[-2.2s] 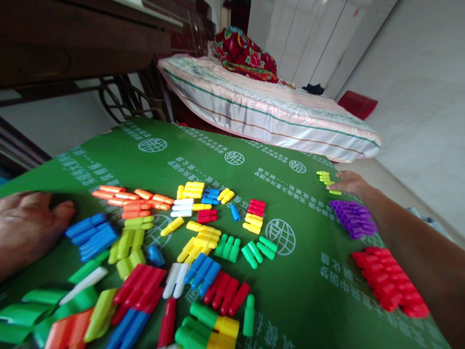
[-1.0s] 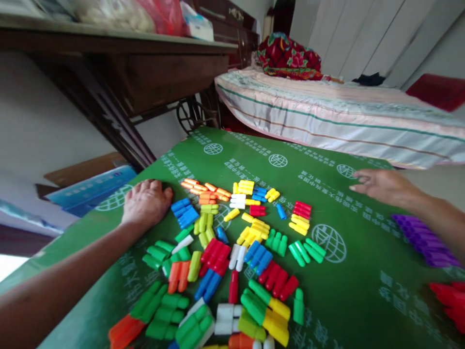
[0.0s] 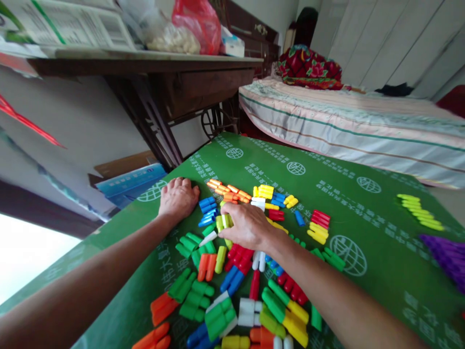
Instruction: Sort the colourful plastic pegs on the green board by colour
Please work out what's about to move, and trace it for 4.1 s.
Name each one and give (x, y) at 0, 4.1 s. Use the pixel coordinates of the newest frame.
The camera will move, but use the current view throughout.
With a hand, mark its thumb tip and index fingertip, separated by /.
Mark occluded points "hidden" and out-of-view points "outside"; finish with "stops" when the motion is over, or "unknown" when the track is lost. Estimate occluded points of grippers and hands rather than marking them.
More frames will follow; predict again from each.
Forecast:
right hand: (222, 232)/(223, 221) (313, 191)/(308, 188)

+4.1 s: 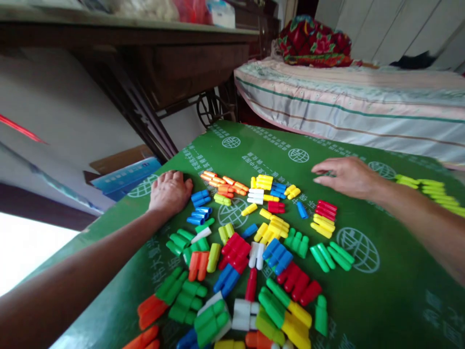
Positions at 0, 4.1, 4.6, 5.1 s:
lime green peg block: (222, 200) (413, 185) stops
right hand: (316, 180)/(310, 177) (418, 192)/(413, 185) (417, 190)/(411, 183) (412, 187)/(408, 185)

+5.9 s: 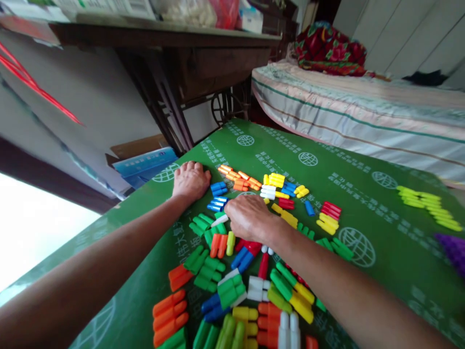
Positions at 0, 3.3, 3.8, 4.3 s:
right hand: (228, 223)/(225, 231) (415, 208)/(415, 207) (450, 206)/(442, 201) (396, 211)/(389, 210)

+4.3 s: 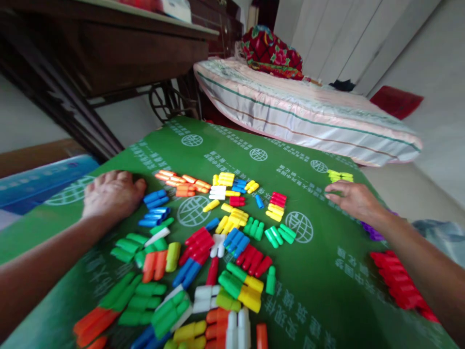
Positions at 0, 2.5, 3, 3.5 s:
right hand: (326, 195)/(322, 194) (346, 178)/(353, 180) (349, 177)/(355, 183) (310, 172)/(311, 171)

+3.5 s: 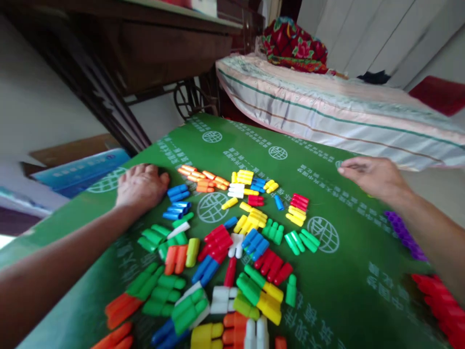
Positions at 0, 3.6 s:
right hand: (338, 172)/(339, 171) (349, 186)/(346, 185)

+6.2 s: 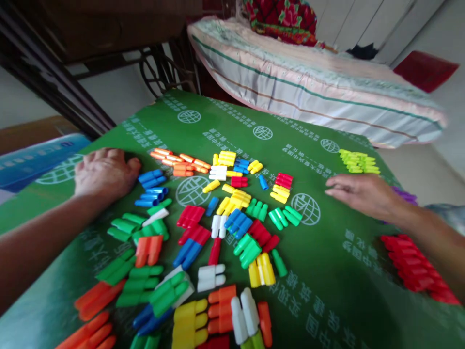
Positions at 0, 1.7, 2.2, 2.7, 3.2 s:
lime green peg block: (254, 342) (357, 162) (355, 161) (357, 161) hidden
right hand: (327, 192)/(324, 190) (359, 165)/(359, 164) (356, 168)/(356, 160) (353, 170)/(354, 162) (296, 250)/(288, 242)

